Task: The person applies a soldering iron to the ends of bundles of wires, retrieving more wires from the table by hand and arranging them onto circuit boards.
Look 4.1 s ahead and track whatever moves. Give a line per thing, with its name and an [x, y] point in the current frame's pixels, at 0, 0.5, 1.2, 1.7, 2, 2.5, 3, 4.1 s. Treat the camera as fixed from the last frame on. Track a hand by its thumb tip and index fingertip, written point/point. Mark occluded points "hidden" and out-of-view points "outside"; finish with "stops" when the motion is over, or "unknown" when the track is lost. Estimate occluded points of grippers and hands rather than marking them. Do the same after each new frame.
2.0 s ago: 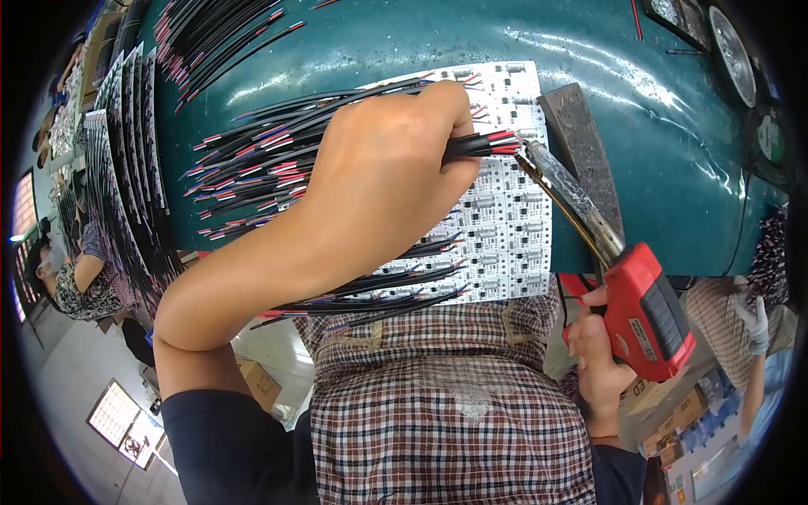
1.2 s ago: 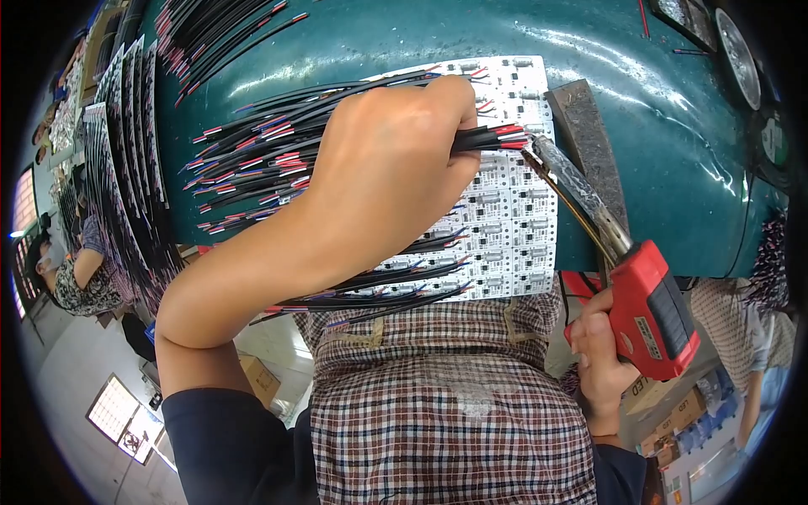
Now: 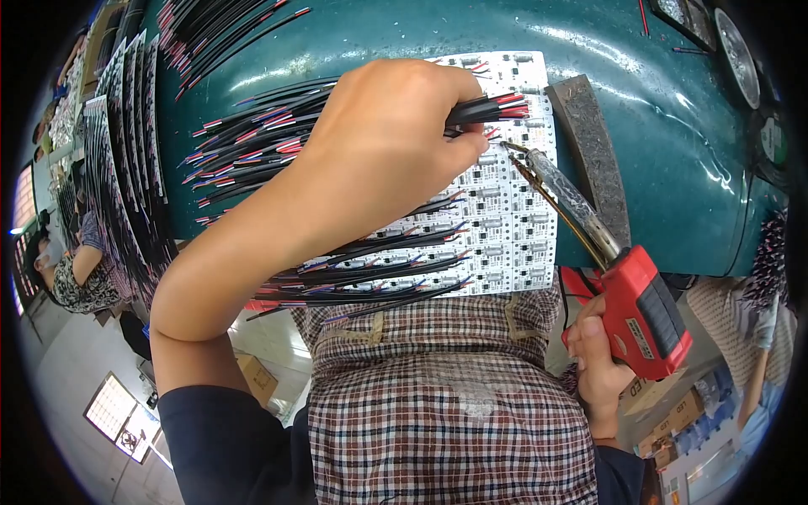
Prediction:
red soldering gun: [626, 280] [639, 284] [644, 287] [624, 285] [619, 283] [624, 289] [618, 289] [630, 298]
bundle of black wires with red and white tips: [473, 111] [474, 111] [442, 47] [476, 159] [475, 159] [473, 152] stops
left hand: [480, 136]/[450, 114] [478, 138]/[456, 115] [444, 60]/[450, 46] [472, 164]/[458, 144] [460, 170]/[454, 148] [469, 163]/[455, 142] stops
right hand: [584, 318]/[588, 308] [594, 319]/[596, 310] [599, 320]/[599, 313] [579, 322]/[585, 306] [574, 321]/[578, 314] [581, 323]/[587, 315] [572, 327]/[580, 322] [581, 333]/[585, 323]

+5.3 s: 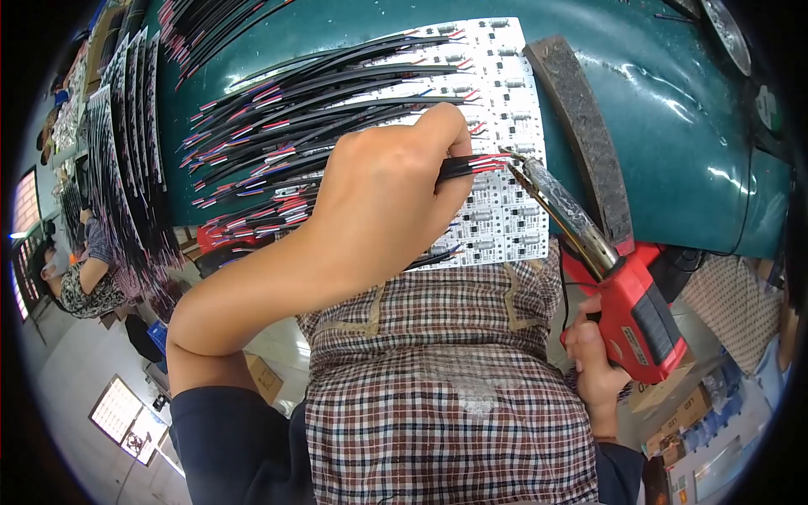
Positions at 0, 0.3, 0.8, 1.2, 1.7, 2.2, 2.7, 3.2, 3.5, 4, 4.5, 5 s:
red soldering gun: [621, 285] [614, 283] [617, 290] [610, 290] [614, 295] [628, 297] [634, 298] [608, 299] [605, 296] [608, 301] stops
bundle of black wires with red and white tips: [458, 167] [459, 169] [461, 160] [462, 152] [461, 139] [463, 142] [419, 49] [462, 193] [460, 192] [458, 181] [460, 179] [461, 163]
left hand: [461, 169]/[449, 155] [456, 172]/[447, 158] [462, 168]/[448, 156] [464, 164]/[452, 152] [461, 165]/[450, 146] [462, 162]/[449, 143] [425, 78]/[421, 70] [454, 194]/[449, 176] [453, 194]/[448, 175] [458, 189]/[446, 174] [462, 183]/[445, 170] [469, 184]/[454, 156]
right hand: [580, 323]/[585, 308] [571, 322]/[577, 311] [575, 325]/[583, 314] [569, 327]/[578, 315] [570, 331]/[575, 323] [577, 334]/[582, 324] [586, 331]/[590, 324] [565, 333]/[569, 325] [565, 330]/[569, 324] [565, 334]/[570, 327] stops

